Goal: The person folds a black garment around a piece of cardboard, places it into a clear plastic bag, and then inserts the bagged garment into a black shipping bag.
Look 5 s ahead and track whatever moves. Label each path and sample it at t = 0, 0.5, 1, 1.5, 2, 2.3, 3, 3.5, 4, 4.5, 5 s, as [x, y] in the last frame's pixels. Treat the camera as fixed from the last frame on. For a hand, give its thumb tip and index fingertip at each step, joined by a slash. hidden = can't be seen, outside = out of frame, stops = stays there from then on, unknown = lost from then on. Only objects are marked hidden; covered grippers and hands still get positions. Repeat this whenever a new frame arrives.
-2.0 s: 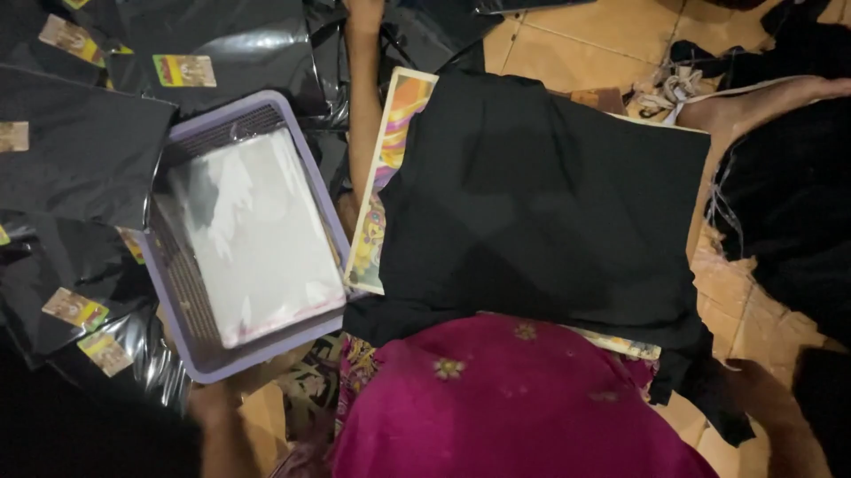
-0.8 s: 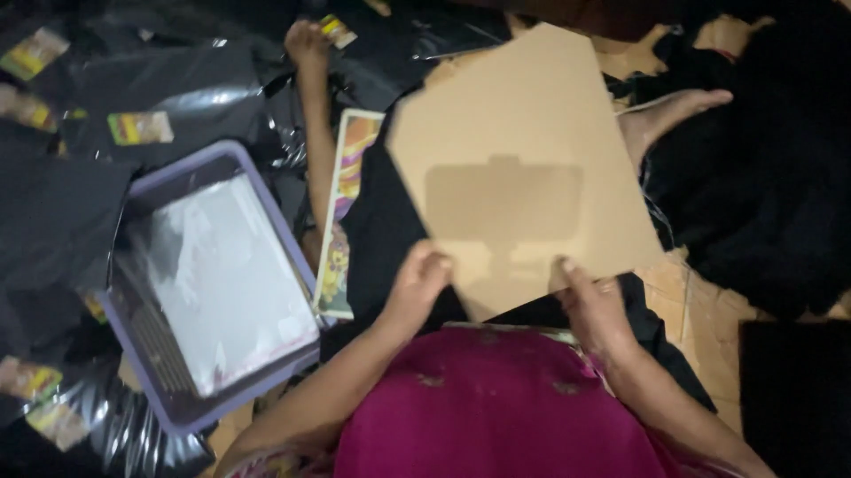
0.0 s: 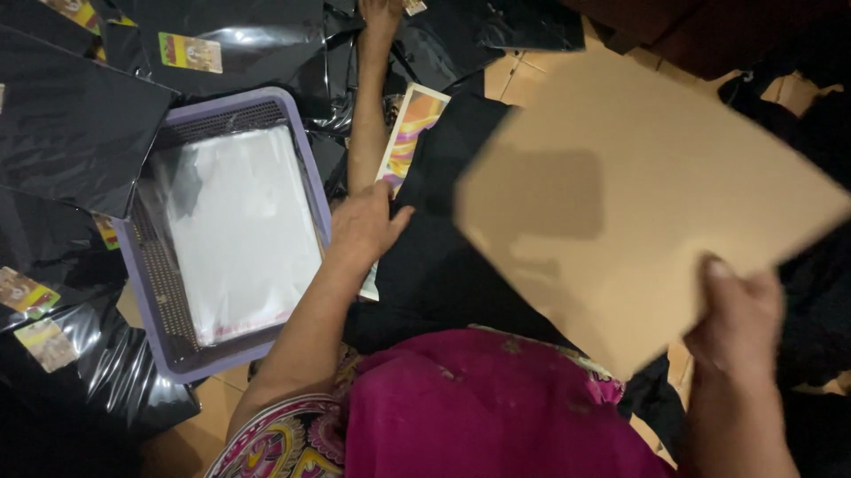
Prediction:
black long-sleeved garment: [452, 259] [509, 298] [506, 303] [586, 240] [582, 256] [575, 258] [585, 255] [556, 252] [557, 252] [561, 212] [534, 243]
brown cardboard sheet: [632, 206] [529, 222] [527, 215] [516, 212] [505, 238] stops
left hand: [406, 210]/[388, 194] [397, 205]/[389, 195] [440, 242]/[441, 214] [442, 251]/[441, 216] [479, 116]/[460, 91] [478, 96]/[473, 83] [473, 206]/[477, 203] [444, 196]/[447, 194] [441, 199]/[443, 195] [432, 197]/[436, 187] [438, 197]/[445, 188]
right hand: [705, 261]/[721, 230] [591, 230]/[599, 221] [570, 215]/[596, 197] [431, 209]/[429, 167] [444, 231]/[446, 191] [450, 231]/[455, 190] [527, 223]/[520, 207] [681, 187]/[693, 182] [699, 205]/[698, 205] [472, 139]/[477, 131] [584, 245]/[595, 231]

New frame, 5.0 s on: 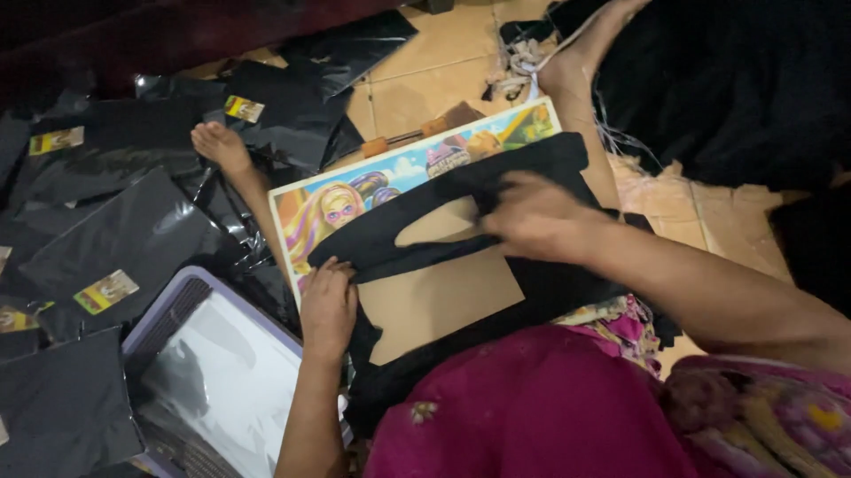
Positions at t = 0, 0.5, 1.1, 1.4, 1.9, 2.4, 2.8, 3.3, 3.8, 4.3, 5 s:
black long-sleeved garment: [479, 246] [500, 246] [503, 243] [503, 224] [499, 237] [492, 234] [479, 234] [443, 233] [436, 234] [434, 233] [438, 246]
left hand: [355, 283]/[354, 273] [362, 286]/[362, 274] [358, 272]/[359, 272] [348, 256]/[350, 257] [349, 265]/[357, 258] [356, 262]/[353, 250] [334, 371]/[336, 373] [353, 379]/[358, 373] [358, 386]/[359, 378] [356, 391]/[361, 391] [309, 377]/[347, 364]
right hand: [496, 246]/[495, 229] [618, 208]/[617, 186] [626, 195]/[636, 186] [626, 147]/[641, 137] [614, 185]/[611, 163] [615, 154]/[615, 132] [632, 244]/[621, 224] [619, 246]/[612, 238] [586, 264]/[570, 238] [606, 285]/[597, 256] [637, 227]/[634, 219]

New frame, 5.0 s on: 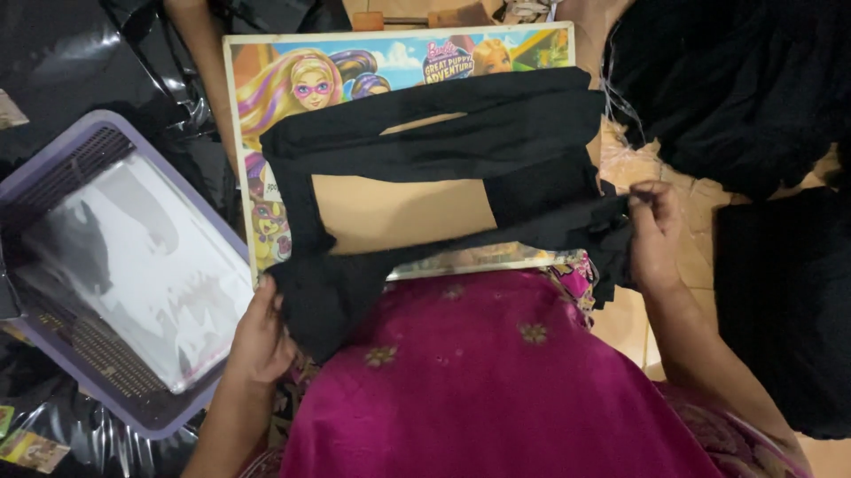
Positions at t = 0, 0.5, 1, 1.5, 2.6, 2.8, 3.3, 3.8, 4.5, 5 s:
black long-sleeved garment: [439, 173] [446, 169] [434, 166] [442, 162] [435, 159] [440, 165] [445, 165] [451, 165] [453, 163] [458, 165]
left hand: [267, 282]/[310, 276] [292, 224]/[323, 248] [288, 228]/[315, 232] [261, 219]/[298, 203] [270, 225]/[303, 224] [275, 225]/[306, 227] [280, 226]/[308, 226] [287, 227]/[310, 230] [289, 228]/[314, 229] [290, 227]/[317, 233]
right hand: [636, 200]/[637, 191] [606, 164]/[613, 149] [571, 160]/[570, 148] [380, 248]/[373, 238] [494, 97]/[498, 90] [554, 133]/[556, 128] [533, 123]/[527, 105] [601, 165]/[602, 158] [649, 105]/[654, 107] [595, 113]/[582, 126]

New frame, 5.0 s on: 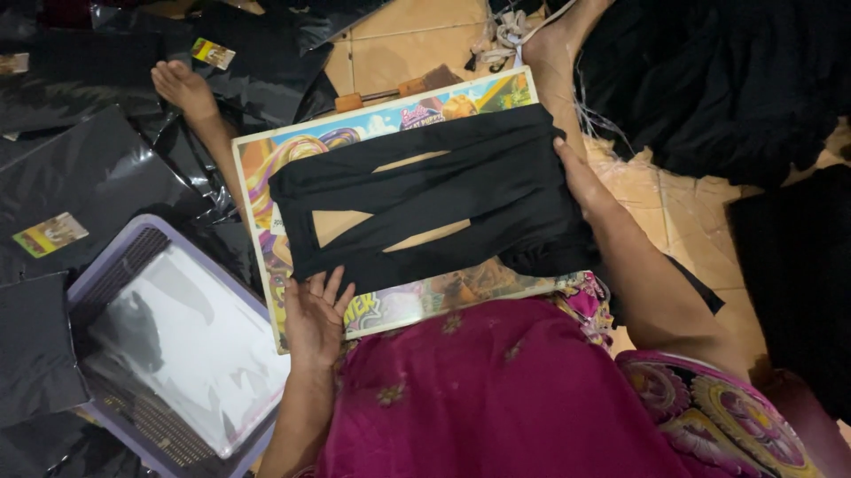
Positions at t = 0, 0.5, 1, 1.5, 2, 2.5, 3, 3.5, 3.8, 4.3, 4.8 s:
black long-sleeved garment: [432, 199] [424, 202] [430, 212] [443, 219] [412, 232] [386, 233] [379, 238] [365, 230] [350, 251] [364, 256] [374, 247]
brown cardboard sheet: [419, 238] [419, 238] [419, 238] [419, 238] [419, 238] [419, 238] [341, 239] [330, 200] [326, 208] [340, 211] [354, 204]
left hand: [289, 280]/[314, 281] [291, 279]/[312, 283] [299, 283]/[325, 272] [307, 286]/[335, 276] [319, 292]/[343, 273] [320, 295]/[344, 276] [317, 291]/[329, 281] [269, 254]/[266, 238] [306, 330]/[297, 302] [322, 331]/[300, 308] [351, 308]/[342, 284]
right hand: [548, 131]/[547, 143] [551, 144]/[558, 142] [541, 154]/[544, 168] [546, 158]/[558, 151] [463, 190]/[471, 179] [388, 264]/[372, 245] [367, 292]/[351, 286] [436, 195]/[442, 145] [439, 257]/[440, 207] [453, 271]/[452, 227] [473, 249]/[473, 221]

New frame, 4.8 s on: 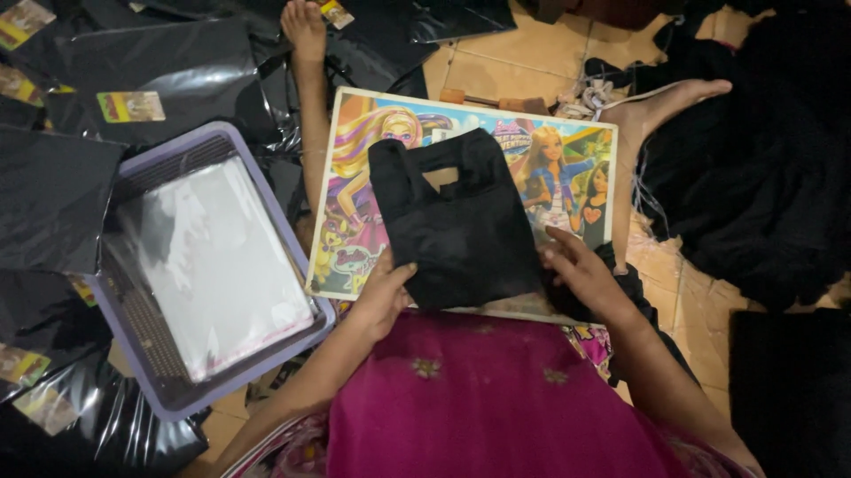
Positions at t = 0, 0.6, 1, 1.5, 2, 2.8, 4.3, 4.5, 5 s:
black long-sleeved garment: [455, 219] [464, 240] [485, 240] [491, 224] [529, 226] [594, 280] [597, 309] [586, 294] [554, 292]
brown cardboard sheet: [440, 178] [452, 188] [473, 190] hidden hidden hidden hidden hidden hidden
clear plastic bag: [215, 266] [215, 266] [215, 266] [215, 266] [215, 266] [221, 270] [411, 197] [404, 188] [402, 169]
left hand: [414, 265]/[408, 242] [417, 279]/[414, 255] [435, 275]/[428, 244] [506, 264]/[491, 213] [339, 251]/[344, 234] [263, 329]/[255, 326] [461, 232]/[455, 226] [457, 222]/[456, 228] [453, 191]/[450, 187]
right hand: [548, 251]/[549, 229] [563, 271]/[565, 247] [555, 248]/[555, 234] [512, 232]/[513, 213] [550, 238]/[555, 221] [630, 294]/[622, 280] [630, 311]/[619, 296] [615, 296]/[598, 283] [577, 284]/[563, 264]

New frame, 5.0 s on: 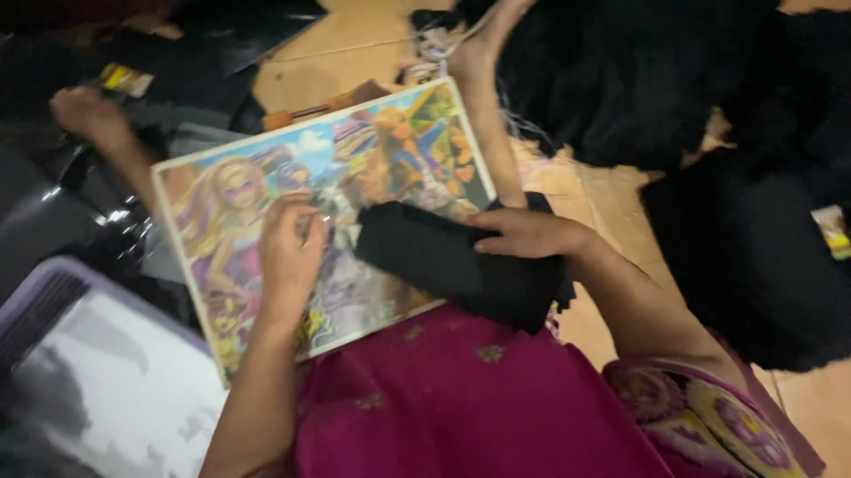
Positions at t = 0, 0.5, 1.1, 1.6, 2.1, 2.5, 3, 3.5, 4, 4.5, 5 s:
black long-sleeved garment: [463, 263] [453, 248] [436, 255] [443, 229] [443, 259] [432, 261] [436, 238] [418, 227] [418, 218] [405, 214] [395, 229]
clear plastic bag: [273, 212] [301, 224] [316, 186] [268, 149] [266, 152] [326, 178] [345, 179] [363, 189] [360, 185] [342, 177] [348, 146]
left hand: [322, 217]/[317, 214] [361, 222]/[355, 219] [373, 212]/[364, 211] [344, 219]/[335, 215] [355, 215]/[346, 213] [382, 234]/[375, 232] [315, 246]/[291, 239] [350, 252]/[356, 252] [342, 204]/[329, 201] [354, 255]/[362, 250] [340, 273]/[334, 256]
right hand: [478, 247]/[460, 232] [461, 232]/[448, 216] [436, 238]/[422, 222] [465, 217]/[464, 216] [447, 243]/[435, 236] [430, 242]/[415, 227] [445, 229]/[438, 220] [435, 221]/[432, 215] [438, 213]/[446, 214] [424, 215]/[427, 190] [445, 212]/[450, 204]

